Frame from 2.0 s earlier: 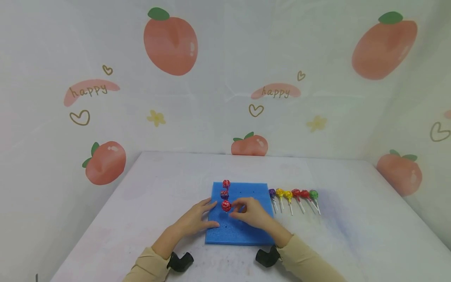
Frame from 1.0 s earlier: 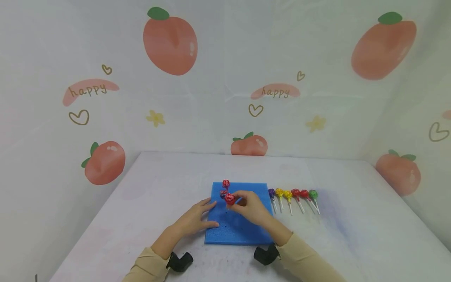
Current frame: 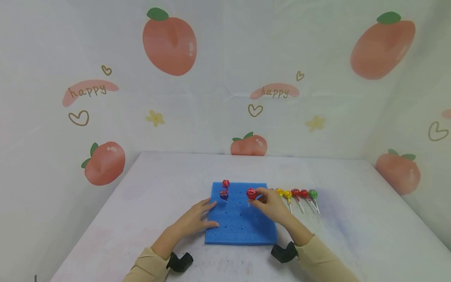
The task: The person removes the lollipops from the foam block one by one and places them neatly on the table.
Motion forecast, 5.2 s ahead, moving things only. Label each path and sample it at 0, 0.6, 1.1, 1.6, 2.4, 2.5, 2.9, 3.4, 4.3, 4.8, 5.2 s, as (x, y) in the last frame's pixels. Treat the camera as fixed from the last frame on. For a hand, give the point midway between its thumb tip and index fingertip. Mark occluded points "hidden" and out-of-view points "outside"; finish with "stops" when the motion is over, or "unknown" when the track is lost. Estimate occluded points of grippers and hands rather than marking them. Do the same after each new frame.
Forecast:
red wrapped lollipop: (252, 193) (260, 192) (264, 191) (270, 189) (280, 185) (281, 184) (285, 183) (291, 181) (299, 181) (305, 181) (310, 182)
right hand: (247, 200) (255, 200) (260, 200) (266, 197) (277, 194) (278, 193) (283, 191) (290, 190) (300, 190) (306, 190) (311, 190)

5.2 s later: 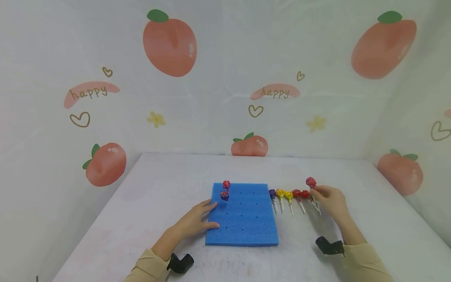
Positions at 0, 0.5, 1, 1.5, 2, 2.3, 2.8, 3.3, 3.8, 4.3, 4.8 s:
red wrapped lollipop: (311, 183) (316, 184) (320, 187) (323, 190) (324, 192) stops
right hand: (312, 191) (317, 193) (322, 196) (324, 198) (326, 201) stops

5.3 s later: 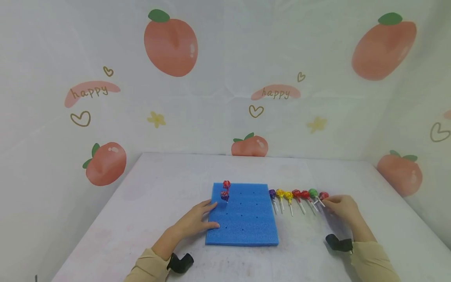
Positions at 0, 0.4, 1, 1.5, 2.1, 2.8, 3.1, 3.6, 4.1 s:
purple wrapped lollipop: (225, 195) (225, 195) (225, 195) (225, 195) (225, 195) (225, 196) (225, 197) (227, 189) (236, 189)
right hand: (326, 204) (321, 196) (290, 192) (257, 198) (232, 203) (223, 201) (223, 200) (225, 196) (234, 196)

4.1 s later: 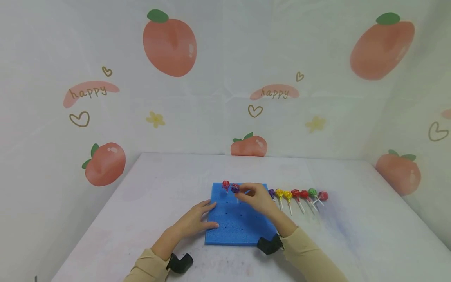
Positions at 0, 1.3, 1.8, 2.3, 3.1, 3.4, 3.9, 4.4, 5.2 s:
purple wrapped lollipop: (235, 189) (261, 187) (267, 186) (273, 186) (288, 185) (291, 185) (300, 183) (309, 183) (321, 184)
right hand: (233, 196) (259, 194) (265, 194) (271, 194) (286, 193) (290, 193) (299, 191) (308, 191) (320, 192)

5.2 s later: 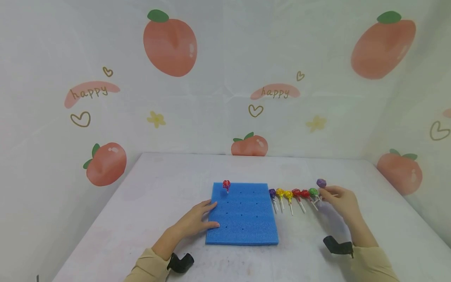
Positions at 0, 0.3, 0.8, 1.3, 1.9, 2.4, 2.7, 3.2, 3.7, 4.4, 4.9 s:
purple wrapped lollipop: (321, 183) (324, 184) (327, 187) (331, 189) (332, 193) (334, 194) (334, 195) (334, 196) stops
right hand: (321, 191) (324, 192) (329, 194) (333, 198) (333, 201) (336, 202) (337, 203) (337, 204) (336, 204) (336, 203) (334, 199)

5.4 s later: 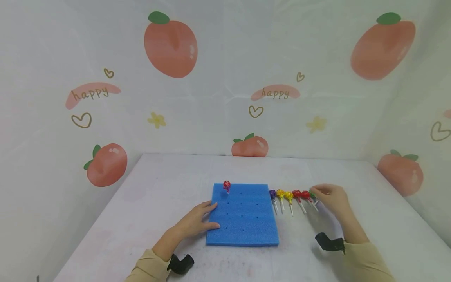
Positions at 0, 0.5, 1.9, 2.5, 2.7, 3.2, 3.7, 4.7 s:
red wrapped lollipop: (226, 185) (226, 185) (226, 185) (226, 186) (227, 182) (232, 180) (242, 180) (260, 179)
right hand: (311, 191) (279, 190) (226, 190) (223, 191) (224, 188) (229, 187) (237, 187) (255, 185)

